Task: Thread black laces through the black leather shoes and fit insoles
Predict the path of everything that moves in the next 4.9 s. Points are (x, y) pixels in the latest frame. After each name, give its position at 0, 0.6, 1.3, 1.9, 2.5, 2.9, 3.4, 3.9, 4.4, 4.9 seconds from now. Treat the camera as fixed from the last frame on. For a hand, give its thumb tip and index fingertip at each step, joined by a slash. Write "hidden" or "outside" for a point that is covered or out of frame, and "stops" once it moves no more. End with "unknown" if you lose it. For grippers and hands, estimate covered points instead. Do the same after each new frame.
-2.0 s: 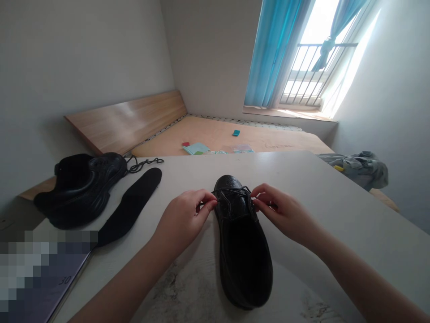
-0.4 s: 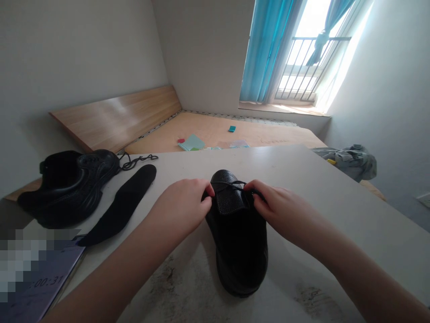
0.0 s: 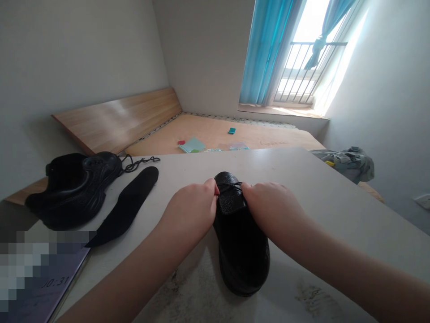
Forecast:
black shoelace: (230, 188) (233, 185) (254, 178) (239, 180) (235, 187) (234, 187) stops
left hand: (212, 196)/(214, 199) (221, 175)/(221, 177) (239, 170)/(242, 169) (216, 152)/(224, 171) (187, 147)/(189, 159) (199, 167)/(204, 173) (223, 193)/(211, 205) (212, 195)/(216, 194) (216, 204)/(216, 205) (219, 194)/(216, 196)
right hand: (257, 199)/(250, 201) (251, 176)/(247, 179) (244, 117)/(248, 124) (258, 111)/(246, 105) (276, 136)/(267, 142) (268, 155)/(262, 156) (255, 197)/(253, 202) (258, 199)/(255, 203) (255, 200)/(250, 199) (255, 200)/(242, 195)

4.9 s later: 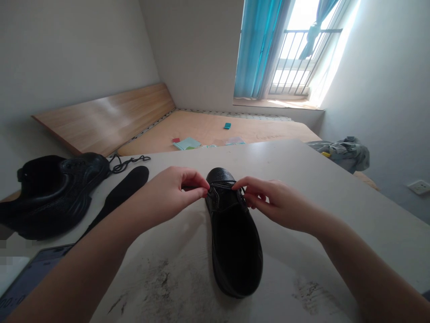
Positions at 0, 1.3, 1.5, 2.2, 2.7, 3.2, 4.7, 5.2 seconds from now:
black shoelace: (224, 186) (225, 186) (224, 185) (225, 186) (224, 185) (225, 187) (229, 179) (234, 180)
left hand: (209, 192)/(207, 195) (207, 202)/(213, 200) (207, 203)/(212, 202) (204, 200)/(210, 205) (206, 197)/(205, 203) (212, 159)/(204, 168) (230, 188)/(231, 201) (233, 192)/(235, 199)
right hand: (249, 197)/(235, 192) (246, 189)/(241, 194) (244, 189)/(236, 193) (252, 201)/(245, 204) (250, 198)/(245, 201) (254, 167)/(254, 169) (233, 176)/(240, 178) (233, 171)/(238, 173)

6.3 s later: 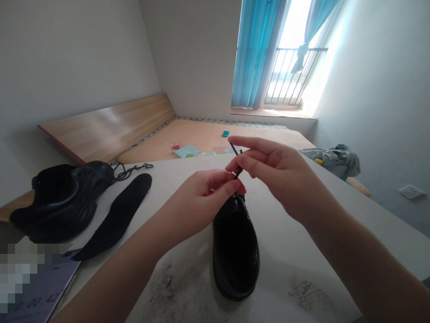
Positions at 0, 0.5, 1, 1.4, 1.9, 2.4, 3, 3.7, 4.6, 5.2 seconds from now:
black shoelace: (237, 177) (234, 191) (229, 195) (231, 196) (231, 198) (228, 192) (230, 195) (232, 196) (229, 195) (234, 197)
left hand: (241, 184)/(246, 195) (220, 166)/(225, 180) (210, 196)/(207, 204) (191, 195)/(187, 202) (201, 194)/(206, 203) (220, 193)/(223, 194) (219, 190)/(216, 196) (218, 195)/(219, 197) (219, 197)/(217, 202) (225, 204)/(223, 204)
right hand: (235, 158)/(227, 142) (258, 163)/(254, 168) (260, 199)/(252, 202) (281, 189)/(274, 189) (266, 197)/(260, 199) (234, 190)/(234, 196) (242, 193)/(243, 196) (246, 195)/(245, 196) (241, 199)/(239, 200) (246, 200)/(248, 202)

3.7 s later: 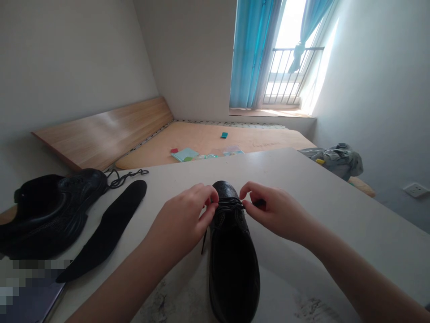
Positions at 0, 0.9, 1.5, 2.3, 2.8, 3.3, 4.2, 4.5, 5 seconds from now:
left hand: (214, 205)/(216, 206) (215, 206)/(214, 211) (222, 215)/(220, 215) (196, 190)/(206, 188) (196, 179)/(201, 170) (222, 208)/(229, 219) (223, 226)/(219, 208) (214, 216)/(218, 206) (220, 216)/(219, 207)
right hand: (245, 203)/(243, 204) (240, 207)/(238, 209) (245, 209)/(248, 211) (279, 189)/(270, 182) (308, 153)/(314, 143) (270, 194)/(253, 191) (240, 203)/(239, 201) (236, 216)/(230, 209) (233, 216)/(222, 204)

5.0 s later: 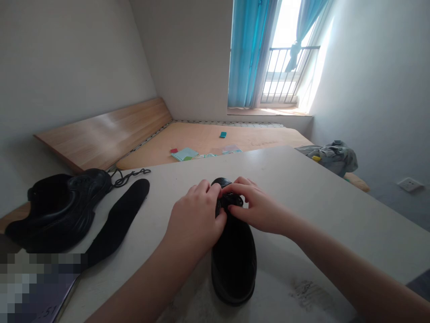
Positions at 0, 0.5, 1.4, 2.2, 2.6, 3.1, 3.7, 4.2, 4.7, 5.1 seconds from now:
black shoelace: (230, 199) (233, 187) (223, 183) (234, 185) (229, 197) (229, 198) (234, 194) (231, 190) (229, 192) (227, 190)
left hand: (220, 208)/(218, 201) (218, 176)/(220, 194) (228, 179)/(230, 176) (234, 183)/(239, 184) (204, 191)/(200, 205) (220, 201)/(220, 200) (229, 186)/(233, 194) (232, 188)/(232, 189) (235, 190)/(230, 189) (234, 196)/(237, 198)
right hand: (232, 208)/(221, 198) (249, 164)/(243, 179) (222, 189)/(230, 190) (239, 175)/(235, 183) (255, 176)/(262, 186) (240, 201)/(242, 201) (240, 183)/(235, 189) (232, 188)/(230, 187) (229, 192)/(226, 189) (231, 192)/(228, 192)

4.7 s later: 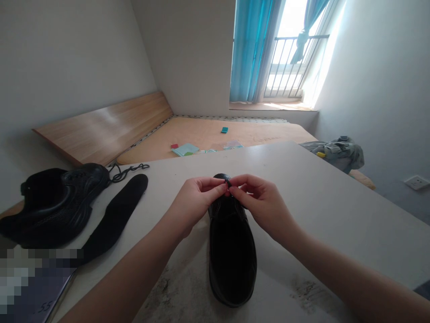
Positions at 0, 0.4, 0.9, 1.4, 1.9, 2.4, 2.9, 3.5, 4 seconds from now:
black shoelace: (228, 189) (226, 187) (227, 192) (227, 193) (230, 193) (232, 191) (239, 197) (230, 193) (230, 194)
left hand: (236, 187)/(230, 186) (234, 193)/(238, 196) (232, 185)/(231, 198) (233, 188)/(234, 194) (232, 193)/(233, 188) (226, 192)/(232, 189) (226, 194)/(226, 198) (223, 196)/(217, 198) (216, 202)/(207, 210)
right hand: (229, 189)/(226, 186) (230, 189)/(228, 189) (231, 190)/(235, 195) (230, 193)/(239, 203) (229, 196)/(231, 191) (229, 195)/(235, 202) (230, 189)/(233, 198) (231, 187)/(234, 196) (235, 184)/(240, 193)

